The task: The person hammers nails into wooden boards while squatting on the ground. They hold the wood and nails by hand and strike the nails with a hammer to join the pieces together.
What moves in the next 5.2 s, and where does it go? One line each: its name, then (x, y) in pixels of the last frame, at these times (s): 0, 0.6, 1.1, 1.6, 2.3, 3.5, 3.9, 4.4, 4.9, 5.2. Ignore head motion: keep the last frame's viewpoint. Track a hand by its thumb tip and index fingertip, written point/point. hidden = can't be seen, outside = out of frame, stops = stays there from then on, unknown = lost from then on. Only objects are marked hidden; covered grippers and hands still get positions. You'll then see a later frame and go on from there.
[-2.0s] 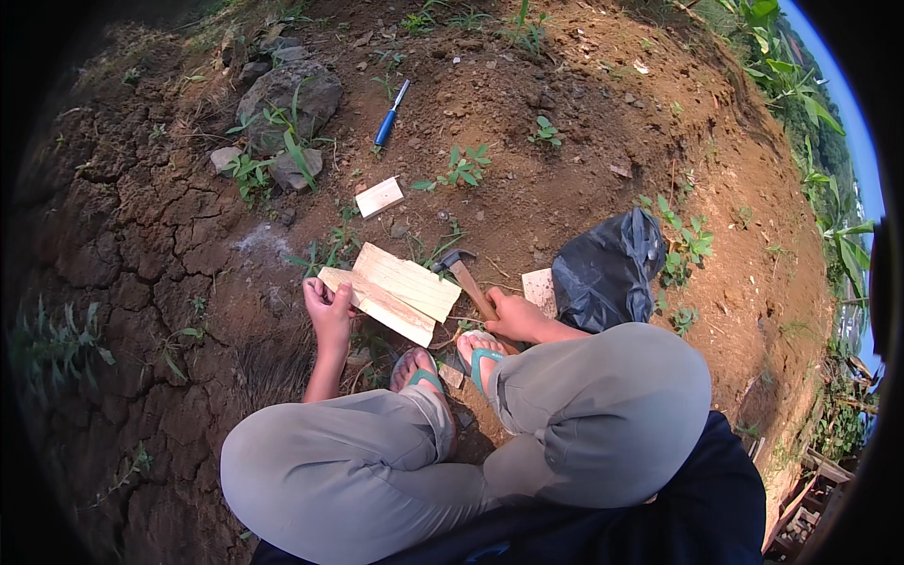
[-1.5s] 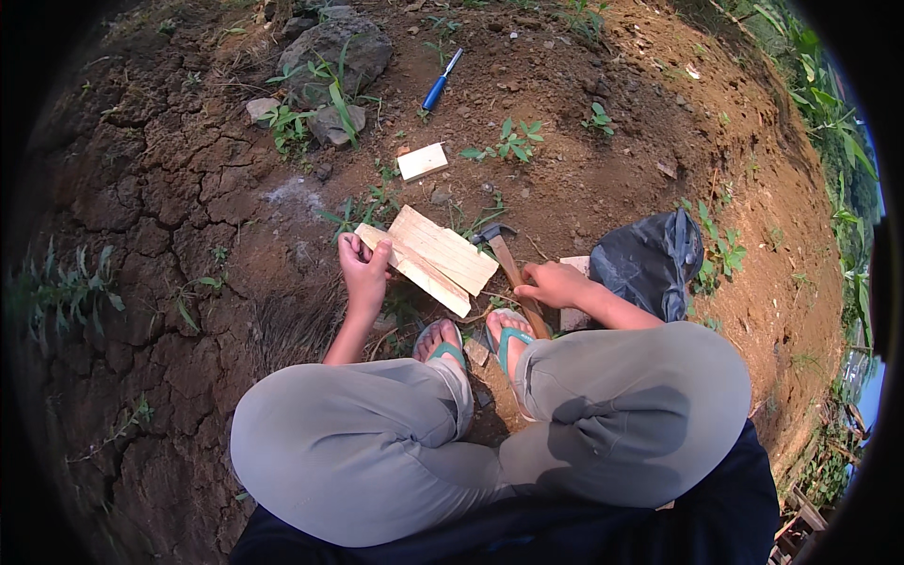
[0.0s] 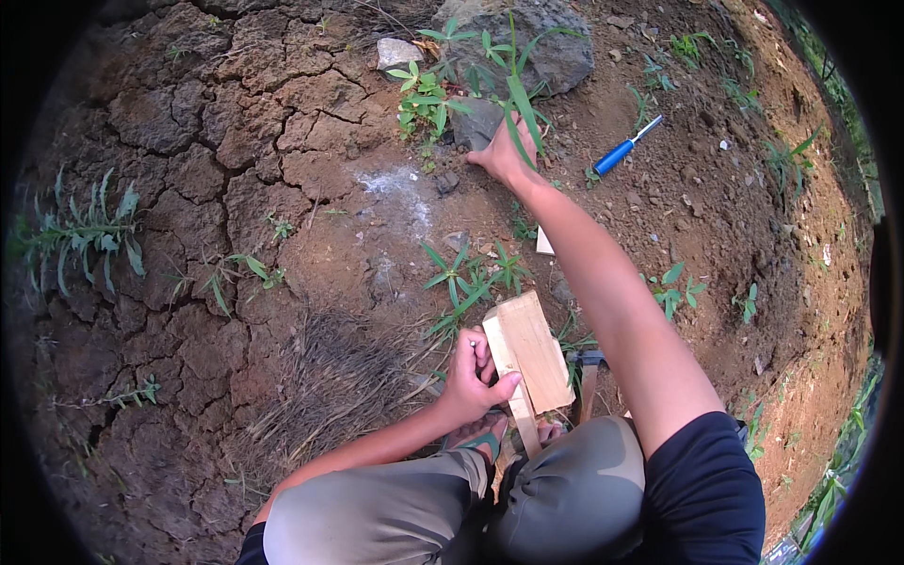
wide wooden board joined to a side plank: (525, 362) (525, 368) (532, 377) (520, 366) (454, 319) (525, 310) (550, 339) (555, 327) stops
gray hand-sized stone: (480, 124) (490, 200) (628, 318) (657, 381) (574, 303) (594, 363) hidden hidden hidden hidden
small metal nail: (473, 343) (477, 344) hidden hidden hidden hidden hidden hidden hidden (498, 270)
left hand: (520, 374)/(484, 354) (523, 372)/(488, 353) (531, 344)/(494, 334) (511, 331)/(486, 307) (437, 309)/(419, 280) (547, 263)/(510, 240) (483, 263)/(446, 271) (490, 297)/(474, 295) (476, 292)/(482, 294) (497, 277)/(502, 270)
right hand: (472, 156)/(508, 116) (494, 210)/(516, 200) (626, 326)/(625, 310) (660, 383)/(661, 367) (552, 321)/(609, 297) (475, 376)/(511, 318) (587, 378)/(581, 343) (602, 365)/(617, 332) (617, 361)/(638, 331) (590, 367)/(608, 336)

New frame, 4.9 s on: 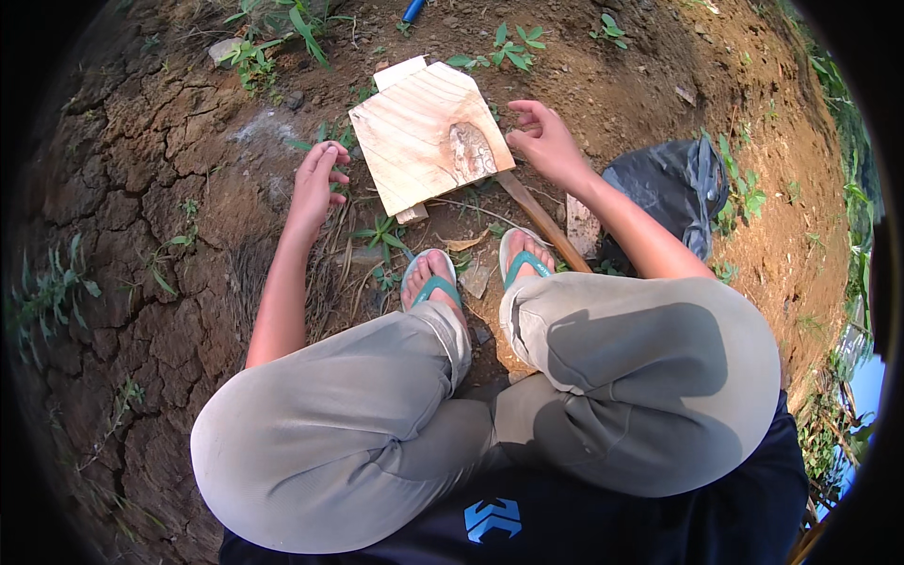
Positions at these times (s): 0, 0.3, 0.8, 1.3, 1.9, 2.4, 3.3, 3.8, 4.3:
claw hammer with wooden handle: (534, 212) (534, 212) (534, 212) (534, 212) (534, 212) (523, 196) (420, 108) (463, 129) (459, 187)
small metal nail: hidden (345, 119) (382, 191) (399, 181) (402, 175) (408, 182) (417, 181) (420, 185) (426, 185)
left hand: (334, 144)/(346, 148) (343, 121)/(352, 120) (360, 176)/(369, 177) (402, 183)/(401, 188) (401, 179)/(400, 170) (412, 187)/(414, 178) (421, 191)/(422, 181) stops
right hand: (511, 137)/(517, 106) (486, 155)/(493, 127) (507, 150)/(508, 124) (515, 145)/(522, 112) (544, 201)/(548, 180) (549, 232)/(555, 219) (508, 130)/(510, 119) (512, 161)/(508, 145) (510, 230)/(510, 191)

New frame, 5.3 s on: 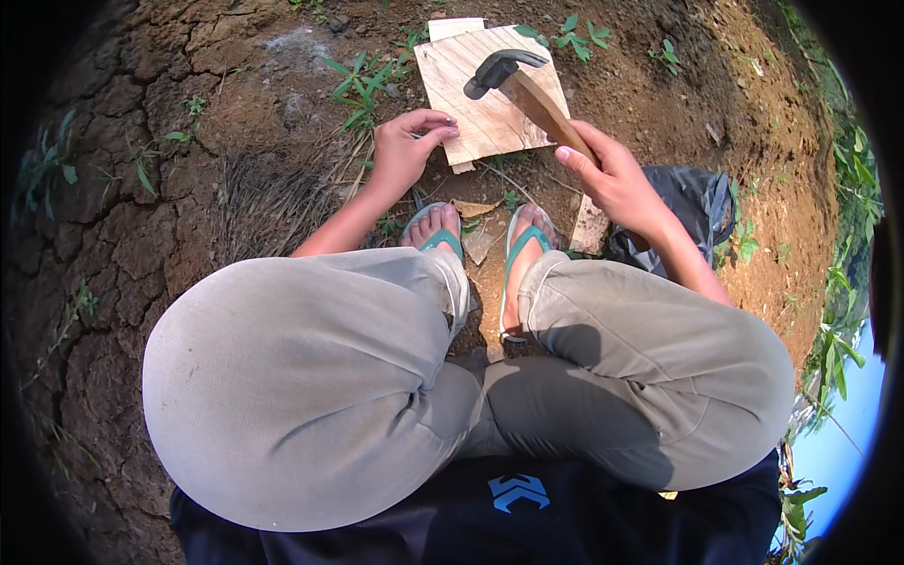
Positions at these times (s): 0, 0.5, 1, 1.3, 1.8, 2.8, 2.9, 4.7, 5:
claw hammer with wooden handle: (540, 109) (523, 131) (516, 145) (513, 152) (518, 152) (534, 150) (543, 148) (598, 220) (518, 224)
thin flat speckled wood piece: (590, 226) (590, 226) (590, 226) (590, 226) (590, 226) (590, 226) (590, 226) (576, 220) (497, 202)
small metal nail: (452, 123) (461, 130) (459, 134) (458, 136) (458, 140) (454, 141) (455, 140) (434, 118) (443, 99)
left hand: (453, 130)/(453, 123) (455, 138)/(455, 130) (457, 139)/(452, 129) (451, 140)/(448, 128) (453, 145)/(452, 135) (453, 147)/(449, 138) (454, 147)/(451, 138) (449, 122)/(428, 112) (454, 111)/(431, 102)
right hand: (560, 150)/(557, 134) (551, 169)/(549, 146) (552, 177)/(549, 147) (544, 186)/(540, 150) (543, 187)/(540, 154) (548, 183)/(547, 156) (553, 183)/(553, 158) (569, 249)/(589, 227) (539, 239)/(532, 208)

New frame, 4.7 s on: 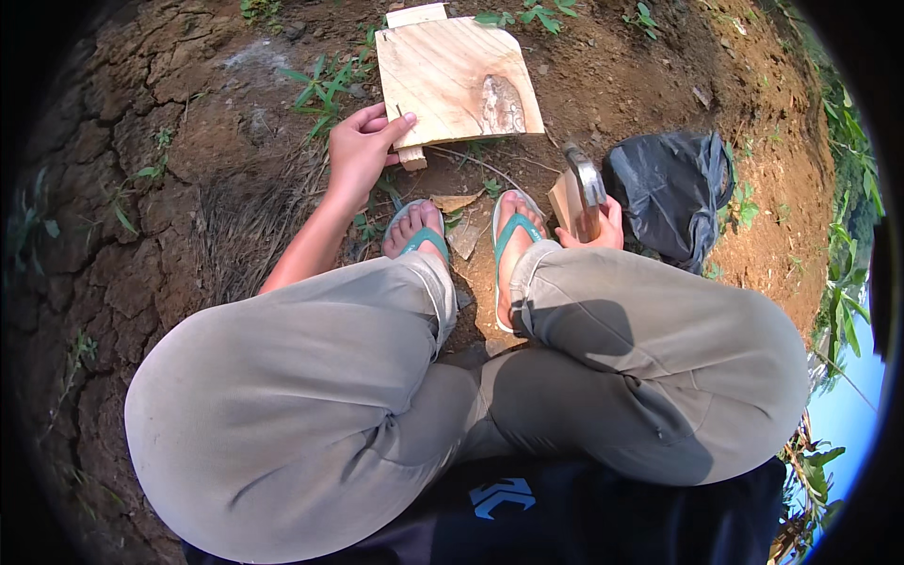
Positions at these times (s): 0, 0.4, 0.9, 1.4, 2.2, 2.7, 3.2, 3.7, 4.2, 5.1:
claw hammer with wooden handle: (585, 201) (488, 218) (455, 187) (450, 175) (537, 132) (534, 63) (531, 71) (497, 98) (504, 78) (500, 111)
thin flat speckled wood piece: (562, 202) (472, 195) (442, 161) (436, 152) (448, 152) stops
small metal nail: (400, 113) (407, 92) (400, 92) (412, 94) (409, 105) (421, 104) (435, 101) (434, 99) (436, 104) (436, 108)
left hand: (415, 115)/(394, 107) (418, 103)/(396, 97) (412, 103)/(389, 96) (420, 102)/(397, 97) (415, 113)/(383, 75) (418, 113)/(427, 103) (433, 110)/(438, 99) (424, 106)/(430, 98) (429, 110)/(435, 100) (429, 117)/(436, 106)
right hand: (560, 232)/(579, 206) (525, 226)/(513, 195) (483, 184)/(473, 166) (473, 179)/(466, 158) (535, 155)/(541, 138) (556, 109)/(559, 87) (540, 108)/(532, 101) (519, 126)/(522, 106) (522, 120)/(530, 98) (515, 149)/(517, 121)

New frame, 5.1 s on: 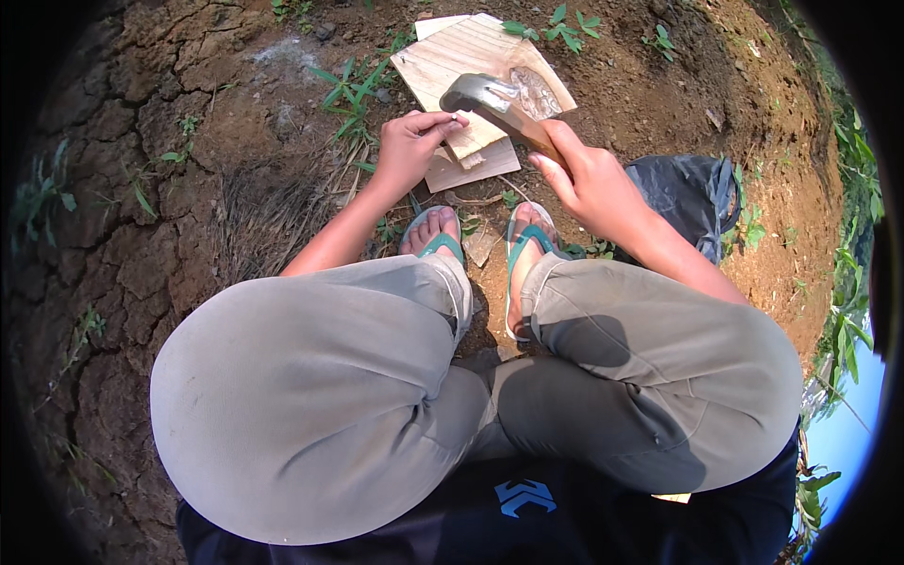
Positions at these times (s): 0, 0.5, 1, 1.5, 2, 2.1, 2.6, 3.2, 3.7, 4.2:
wide wooden board joined to a side plank: (482, 82) (482, 82) (475, 82) (476, 62) (461, 68) (459, 67) (465, 82) (466, 80) (446, 72) (446, 72)
claw hammer with wooden handle: (523, 126) (540, 94) (555, 60) (575, 60) (530, 81) (532, 83) (546, 98) (547, 84) (480, 61) (467, 84)
small metal nail: (459, 119) (459, 123) (443, 126) (424, 95) (412, 104) (412, 107) (410, 120) (407, 110) (406, 105) (412, 102)
left hand: (452, 127)/(459, 117) (455, 132)/(459, 121) (409, 130)/(405, 96) (427, 84)/(418, 71) (415, 87)/(400, 74) (416, 91)/(399, 78) (414, 99)/(400, 79) (408, 117)/(410, 109) (402, 110)/(406, 101) (407, 106)/(406, 99)
right hand: (535, 163)/(538, 136) (553, 134)/(555, 108) (542, 89)/(564, 76) (537, 91)/(562, 97) (522, 108)/(541, 105) (526, 112)/(546, 107) (515, 139)/(547, 128) (518, 139)/(556, 115) (511, 96)/(501, 91) (503, 115)/(510, 101)

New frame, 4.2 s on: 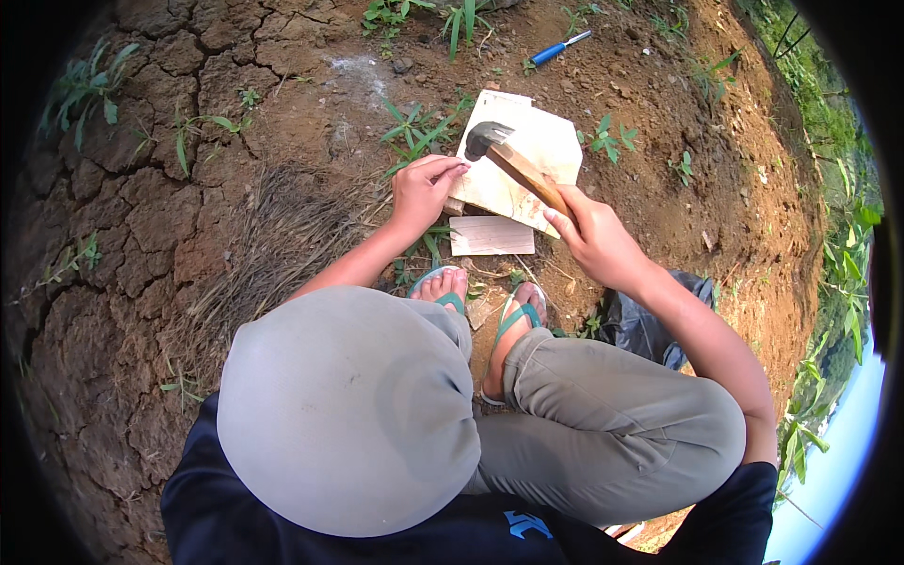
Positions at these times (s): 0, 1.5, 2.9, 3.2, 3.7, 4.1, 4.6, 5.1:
claw hammer with wooden handle: (527, 174) (514, 178) (511, 186) (509, 186) (509, 192) (516, 179) (508, 189) (517, 180)
right hand: (548, 211)/(554, 199) (539, 218)/(545, 198) stops

